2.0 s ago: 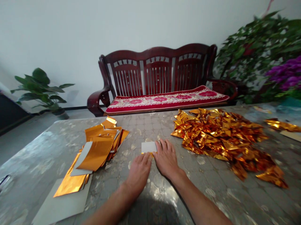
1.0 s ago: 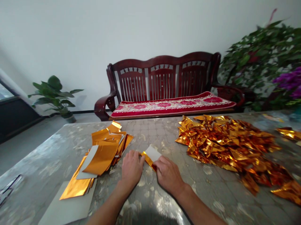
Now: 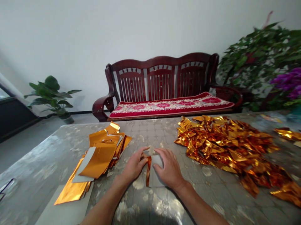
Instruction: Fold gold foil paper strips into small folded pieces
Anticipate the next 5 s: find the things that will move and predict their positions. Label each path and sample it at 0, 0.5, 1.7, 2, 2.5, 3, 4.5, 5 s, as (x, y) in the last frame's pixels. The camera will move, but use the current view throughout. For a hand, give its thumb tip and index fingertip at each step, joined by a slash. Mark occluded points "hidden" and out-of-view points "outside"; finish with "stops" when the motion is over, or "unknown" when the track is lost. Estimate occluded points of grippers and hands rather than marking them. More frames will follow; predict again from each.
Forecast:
gold foil sheet with gray backing: (156, 171) (156, 171) (159, 162) (157, 161) (156, 159) (153, 157) stops
left hand: (147, 159)/(149, 149) (148, 159)/(150, 147) (153, 169)/(156, 161) (152, 170)/(154, 161) (149, 165)/(152, 162) (147, 160)/(150, 160) (143, 157)/(142, 161) (143, 158)/(142, 162)
right hand: (158, 163)/(155, 150) (157, 164)/(154, 151) (169, 156)/(166, 153) (164, 169)/(159, 164) (164, 166)/(160, 158) (160, 153)/(159, 156) (160, 153)/(162, 156) (160, 153)/(162, 156)

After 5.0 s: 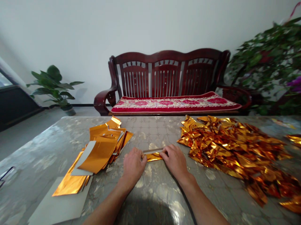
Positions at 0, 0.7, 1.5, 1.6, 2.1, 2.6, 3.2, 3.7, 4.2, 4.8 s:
left hand: (144, 155)/(142, 159) (149, 159)/(152, 156) (144, 166)/(149, 158) (143, 166)/(149, 158) (149, 167)/(155, 163) (152, 165)/(153, 165) (153, 163)/(153, 161) (148, 160)/(152, 159) (150, 159)/(152, 159) (147, 160)/(151, 161)
right hand: (162, 152)/(164, 155) (162, 152)/(165, 152) (160, 154)/(163, 152) (162, 153)/(164, 151) (160, 159)/(159, 160) (158, 158)/(160, 160) (155, 158)/(156, 160) stops

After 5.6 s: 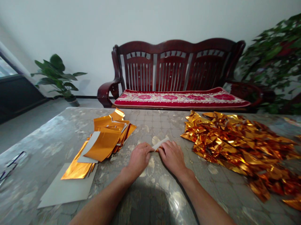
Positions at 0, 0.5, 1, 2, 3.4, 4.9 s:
left hand: (147, 153)/(155, 152) (149, 152)/(155, 151) (153, 151)/(154, 153) (153, 150)/(153, 151) (156, 151)/(154, 153) (158, 159)/(159, 159)
right hand: (160, 148)/(162, 150) (160, 148)/(162, 151) (160, 148)/(162, 151) (162, 148)/(163, 152) (164, 148)/(165, 151) (166, 148)/(165, 148)

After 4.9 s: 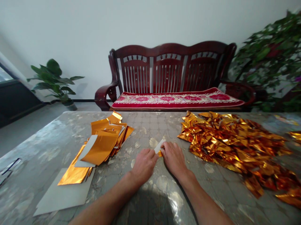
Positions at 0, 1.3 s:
left hand: (155, 160)/(157, 160) (163, 169)/(165, 166)
right hand: (163, 149)/(162, 149) (173, 145)/(172, 144)

